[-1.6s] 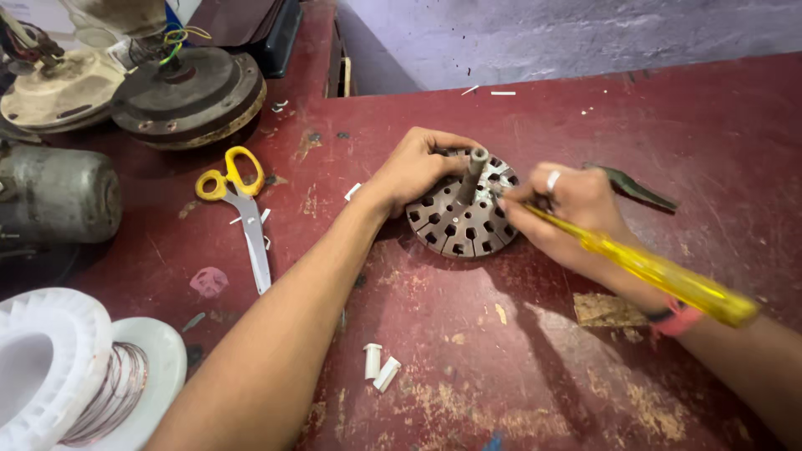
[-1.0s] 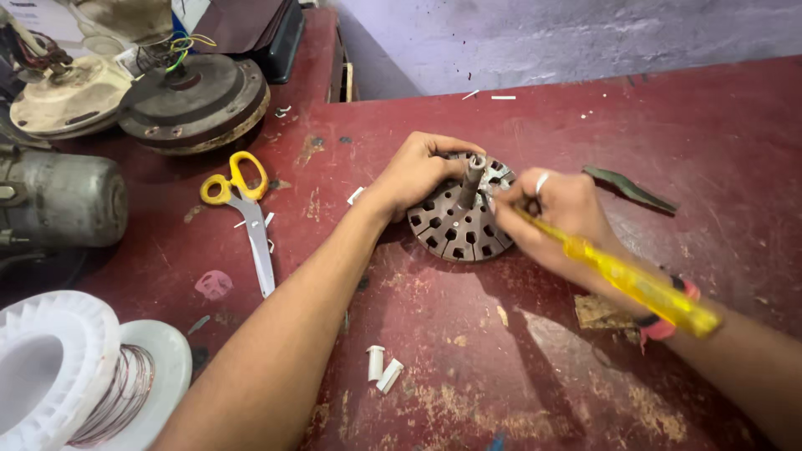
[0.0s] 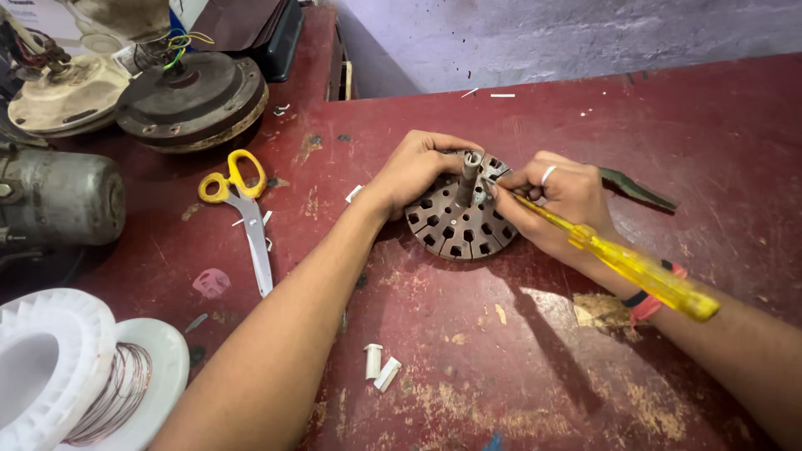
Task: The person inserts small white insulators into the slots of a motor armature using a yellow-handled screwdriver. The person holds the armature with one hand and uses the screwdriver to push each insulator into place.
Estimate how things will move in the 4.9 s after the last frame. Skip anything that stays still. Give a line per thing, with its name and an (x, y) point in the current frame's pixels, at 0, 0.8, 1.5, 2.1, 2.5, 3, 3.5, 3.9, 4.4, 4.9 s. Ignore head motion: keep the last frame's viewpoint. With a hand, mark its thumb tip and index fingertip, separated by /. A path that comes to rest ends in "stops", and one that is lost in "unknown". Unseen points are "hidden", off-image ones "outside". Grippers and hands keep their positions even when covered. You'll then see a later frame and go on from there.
yellow-handled screwdriver: (599, 247) (613, 229) (607, 230) (643, 243) (607, 232) (631, 216) (648, 216) (637, 223) (668, 201) (651, 260)
left hand: (466, 166)/(483, 155) (469, 167)/(484, 157) (469, 169)/(484, 156) (436, 109)/(434, 130) (433, 106)/(430, 73) (486, 181)/(459, 169) (494, 162)/(454, 146) (472, 130)/(475, 127) (480, 148)/(486, 138) (488, 160)/(506, 136)
right hand: (498, 190)/(507, 183) (498, 195)/(500, 188) (494, 200)/(496, 190) (541, 160)/(546, 157) (539, 158)/(544, 149) (537, 162)/(538, 153) (538, 171)/(533, 163) (534, 180)/(534, 170) (527, 194)/(520, 178) (530, 213)/(531, 200)

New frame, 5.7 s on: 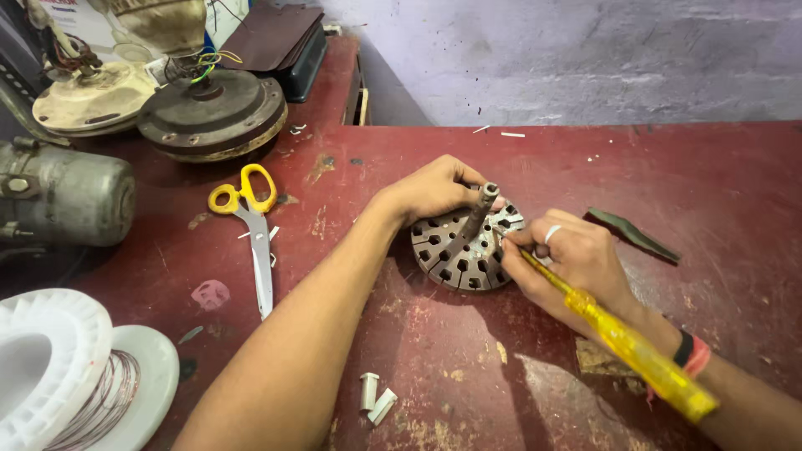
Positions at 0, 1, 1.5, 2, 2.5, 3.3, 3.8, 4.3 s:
slotted metal motor armature: (469, 241) (470, 239) (469, 236) (466, 239) (474, 228) stops
yellow-handled screwdriver: (597, 316) (609, 326) (623, 326) (594, 350) (617, 336) (591, 328) (584, 315) (589, 322)
left hand: (499, 204)/(495, 209) (500, 204)/(503, 202) (498, 202)/(501, 200) (495, 202)/(498, 200) (483, 188)/(499, 182) stops
right hand: (507, 250)/(519, 247) (509, 259)/(517, 253) (508, 260)/(519, 259) (504, 266)/(518, 263) (518, 260)/(526, 254) (501, 248)/(525, 262) (509, 243)/(528, 252) (507, 241)/(523, 246)

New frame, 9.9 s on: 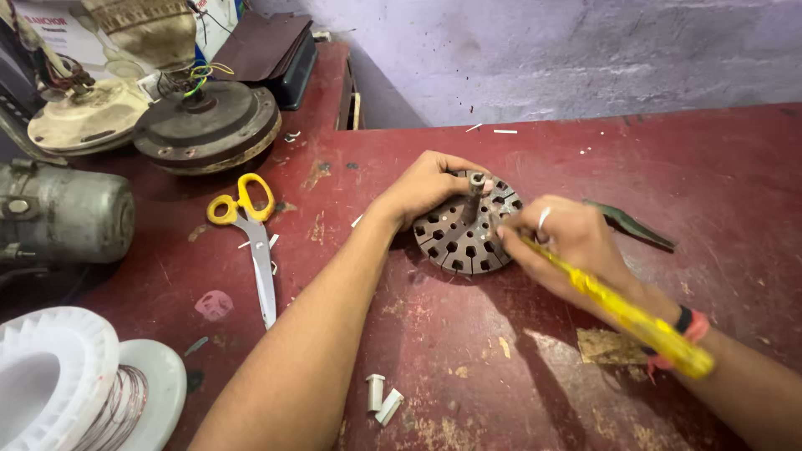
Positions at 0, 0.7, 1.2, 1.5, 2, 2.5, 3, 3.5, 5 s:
yellow-handled screwdriver: (598, 292) (607, 298) (596, 299) (622, 276) (589, 271) (589, 283) (592, 284) (585, 274) (590, 274)
left hand: (482, 188)/(490, 182) (484, 186)/(492, 181) (484, 185)/(492, 176) (474, 173)/(489, 176) (474, 188)/(489, 175) stops
right hand: (504, 230)/(509, 232) (509, 230)/(517, 230) (514, 230)/(519, 227) (523, 227)/(531, 222) (504, 213)/(518, 218) (497, 222)/(506, 225) (501, 223)/(511, 225) stops

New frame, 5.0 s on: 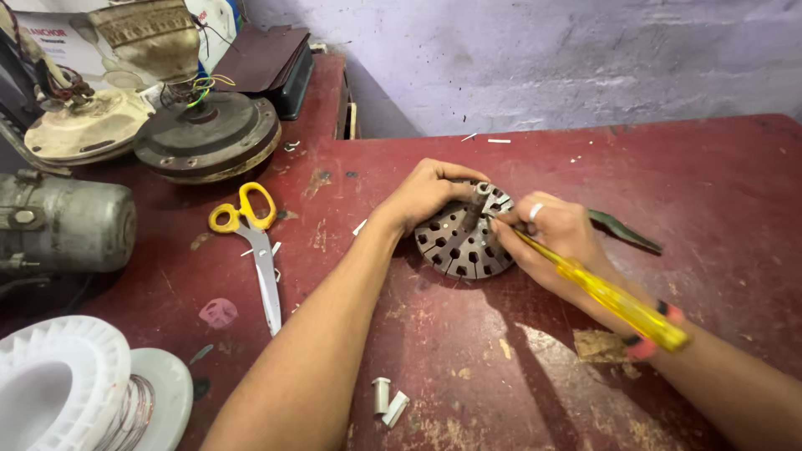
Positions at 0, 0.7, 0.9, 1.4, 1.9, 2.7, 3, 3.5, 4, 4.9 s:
yellow-handled screwdriver: (581, 278) (590, 286) (575, 269) (595, 302) (682, 274) (627, 328) (622, 324) (659, 260) (617, 298) (607, 301)
right hand: (496, 226)/(504, 226) (498, 232)/(508, 234) (494, 224)/(508, 230) (503, 237)/(514, 240) (568, 202)/(568, 204) (514, 260)/(506, 243) (515, 242)/(504, 217) (555, 198)/(532, 201) (522, 226)/(519, 218) (514, 236)/(517, 227)

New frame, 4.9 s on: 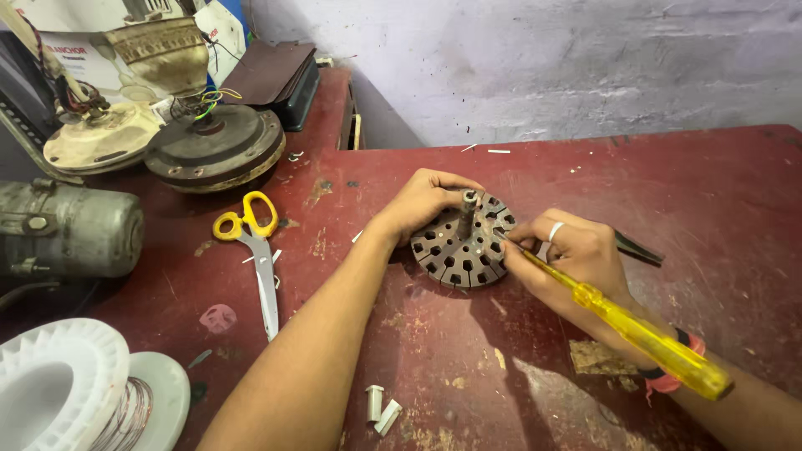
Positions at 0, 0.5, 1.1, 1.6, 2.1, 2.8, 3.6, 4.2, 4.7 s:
yellow-handled screwdriver: (605, 309) (602, 309) (590, 325) (579, 307) (589, 317) (622, 329) (581, 308) (579, 300) (580, 292)
right hand: (512, 244)/(515, 235) (511, 251)/(517, 242) (496, 253)/(510, 257) (495, 250)/(501, 244) (493, 250)/(508, 258) (517, 260)/(519, 255) (499, 245)/(506, 243) (501, 236)/(515, 239) (512, 239)/(521, 238)

